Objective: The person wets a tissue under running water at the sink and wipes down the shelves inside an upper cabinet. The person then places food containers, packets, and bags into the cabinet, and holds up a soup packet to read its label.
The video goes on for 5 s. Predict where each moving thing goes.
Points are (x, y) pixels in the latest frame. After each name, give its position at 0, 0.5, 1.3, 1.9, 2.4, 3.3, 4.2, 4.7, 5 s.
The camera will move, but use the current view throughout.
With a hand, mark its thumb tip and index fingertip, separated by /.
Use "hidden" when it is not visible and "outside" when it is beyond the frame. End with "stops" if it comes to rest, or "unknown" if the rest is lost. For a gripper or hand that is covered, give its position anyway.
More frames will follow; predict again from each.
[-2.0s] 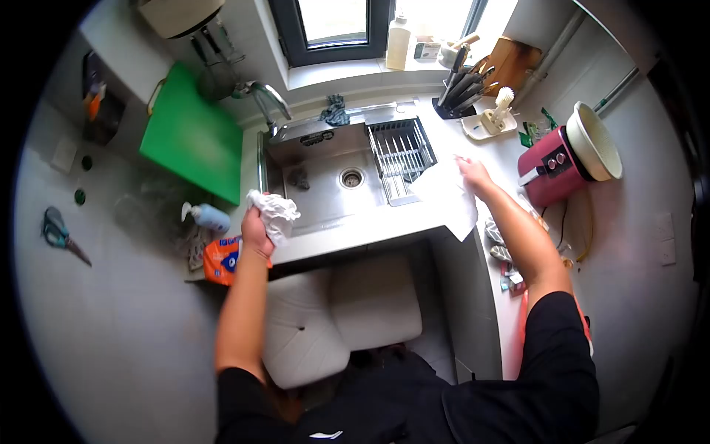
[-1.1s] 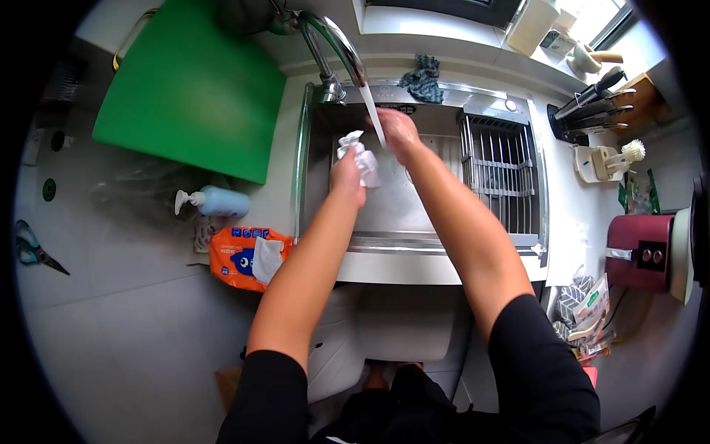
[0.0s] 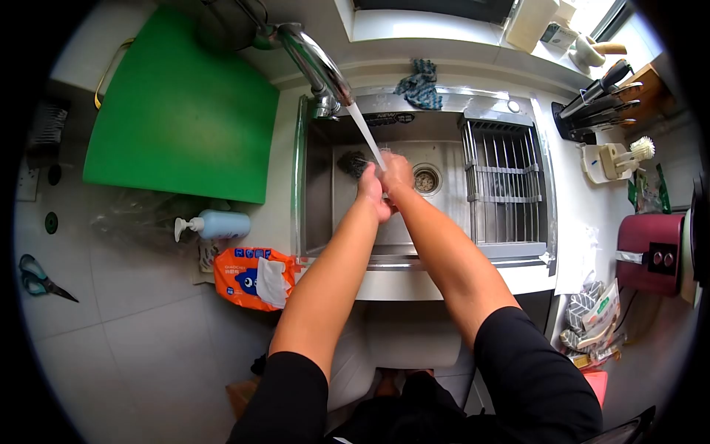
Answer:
crumpled white wet tissue: (383, 166) (400, 170) (376, 170) (401, 180) (424, 190) (427, 134) (441, 157) (427, 185) (427, 174)
left hand: (376, 166)/(392, 173) (395, 156)/(396, 158) (336, 124)/(340, 129) (403, 175)/(409, 178) (412, 177)/(420, 178) (420, 130)/(429, 122) (426, 161)/(427, 166) (395, 152)/(403, 158) (393, 162)/(383, 152)
right hand: (379, 159)/(383, 163) (412, 162)/(406, 163) (380, 155)/(373, 156) (419, 164)/(411, 175) (448, 168)/(427, 174) (436, 148)/(423, 146) (468, 140)/(460, 145) (448, 183)/(437, 157) (461, 154)/(452, 143)

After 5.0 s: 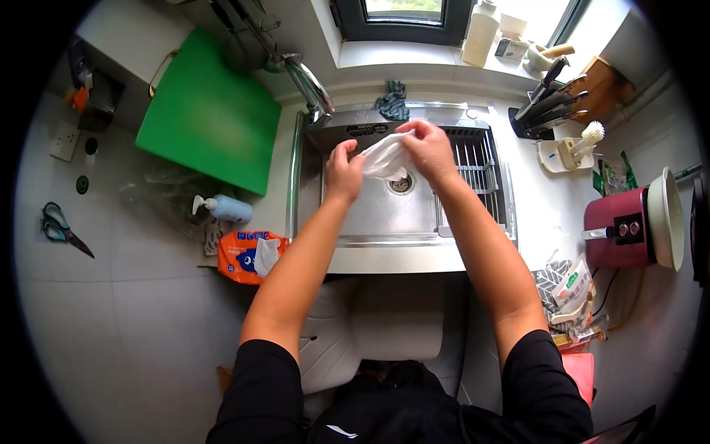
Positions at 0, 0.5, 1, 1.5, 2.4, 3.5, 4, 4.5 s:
crumpled white wet tissue: (385, 158) (394, 157) (390, 150) (390, 150) hidden (400, 128) (400, 135) (399, 133)
left hand: (361, 151)/(356, 146) (384, 154)/(390, 151) (383, 151)/(382, 145) (392, 151)/(382, 147) (399, 165)/(392, 168) (392, 133)/(387, 137) (395, 133)/(387, 146) (392, 128)/(383, 135)
right hand: (405, 139)/(401, 133) (405, 167)/(408, 143) (381, 149)/(386, 134) (393, 137)/(385, 141) (400, 166)/(378, 145) (400, 141)/(404, 132) (402, 142)/(398, 131) (396, 117)/(397, 132)

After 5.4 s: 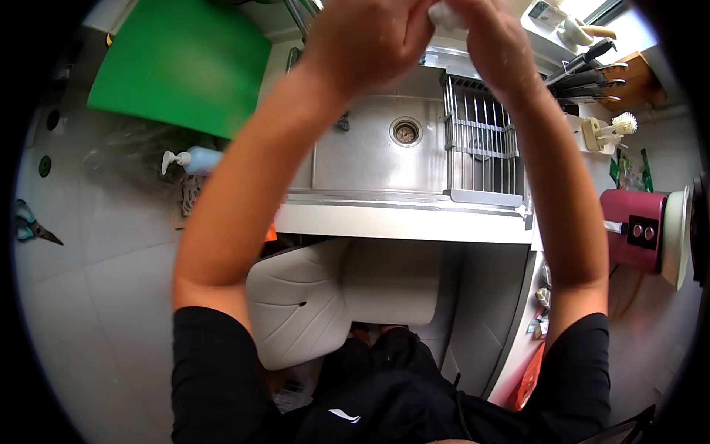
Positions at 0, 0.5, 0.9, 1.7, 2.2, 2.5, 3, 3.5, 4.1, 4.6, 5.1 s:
crumpled white wet tissue: (443, 14) (421, 144) (462, 342) (503, 438) (597, 410) (629, 419) hidden hidden hidden hidden hidden
left hand: (427, 18)/(428, 5) (389, 183)/(376, 148) (264, 321)/(248, 305) (288, 340)/(276, 307) (297, 360)/(282, 329) unknown
right hand: outside (423, 145)/(424, 147) (465, 345)/(462, 341) (504, 443)/(499, 435) (576, 428)/(579, 414) unknown

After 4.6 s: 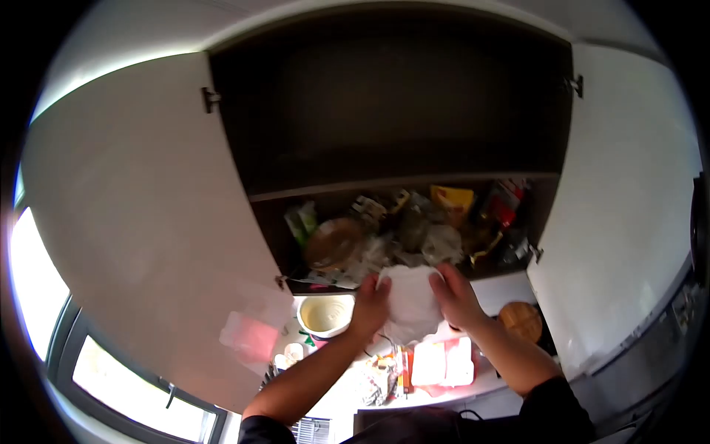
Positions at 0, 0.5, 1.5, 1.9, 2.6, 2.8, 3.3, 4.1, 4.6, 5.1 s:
crumpled white wet tissue: (409, 300) (508, 141) (448, 144) (507, 146) (492, 132) (447, 139) (503, 148) (464, 131) (308, 147) (350, 144)
left hand: (386, 279)/(390, 278) (387, 164)/(378, 165) (377, 157)/(371, 161) (375, 157)/(370, 161) (375, 158)/(371, 162) (376, 157)/(371, 162) (371, 160)/(367, 162) (368, 168)/(364, 167) (316, 319)/(317, 316) (291, 298)/(280, 280)
right hand: (433, 276)/(429, 277) (498, 98)/(500, 98) (432, 146)/(437, 150) (497, 151)/(503, 150) (474, 137)/(485, 138) (434, 137)/(441, 136) (494, 156)/(499, 152) (453, 128)/(474, 117) (290, 151)/(306, 152) (251, 158)/(266, 154)

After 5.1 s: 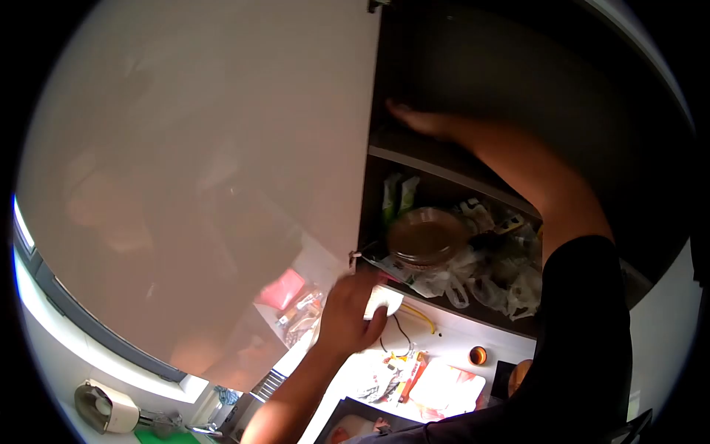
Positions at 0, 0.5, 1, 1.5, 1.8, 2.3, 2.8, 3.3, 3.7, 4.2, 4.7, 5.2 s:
crumpled white wet tissue: (509, 145) (559, 176) (508, 169) (456, 150) (423, 141) (381, 131) (398, 125) (481, 142) (414, 97) (409, 111) (447, 109) (458, 109)
left hand: (379, 305)/(377, 278) (448, 129)/(440, 124) (451, 107)/(439, 111) (446, 105)/(437, 101) (449, 111)/(435, 106) (447, 113)/(440, 100) (459, 123)/(445, 133) (474, 157)/(464, 155) (455, 162)/(444, 163) stops
right hand: (389, 98)/(399, 101) (558, 183)/(552, 175) (519, 198)/(504, 175) (409, 140)/(400, 142) (408, 125)/(406, 128) (395, 137)/(392, 143) (421, 157)/(412, 156) (478, 161)/(468, 143) (415, 109)/(416, 99) (407, 122)/(404, 123) (450, 115)/(441, 95) (463, 87)/(457, 91)

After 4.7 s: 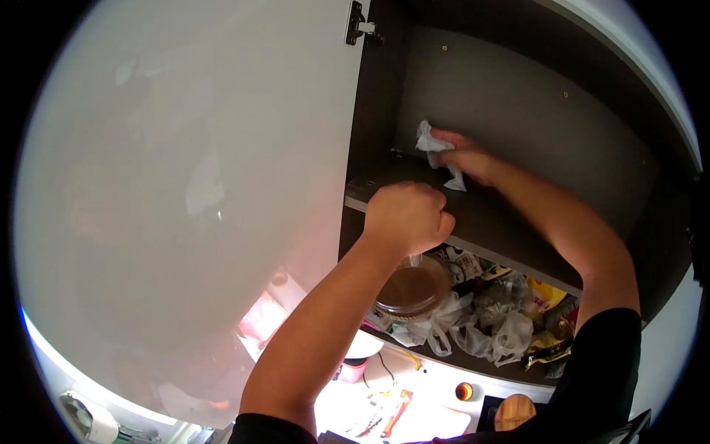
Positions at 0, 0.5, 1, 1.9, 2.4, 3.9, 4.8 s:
crumpled white wet tissue: (436, 150) (448, 150) (468, 179) (454, 181) (404, 153) (404, 147) (360, 173)
left hand: (437, 214)/(426, 214) (437, 215)/(424, 215) (437, 214)/(426, 213) (436, 211)/(425, 212) (433, 213)/(421, 215) (433, 214)/(421, 214) (421, 216)/(415, 217)
right hand: (438, 158)/(430, 134) (454, 126)/(448, 129) (484, 166)/(478, 159) (453, 182)/(454, 176) (403, 140)/(403, 139) (409, 147)/(407, 145) (371, 180)/(360, 177)

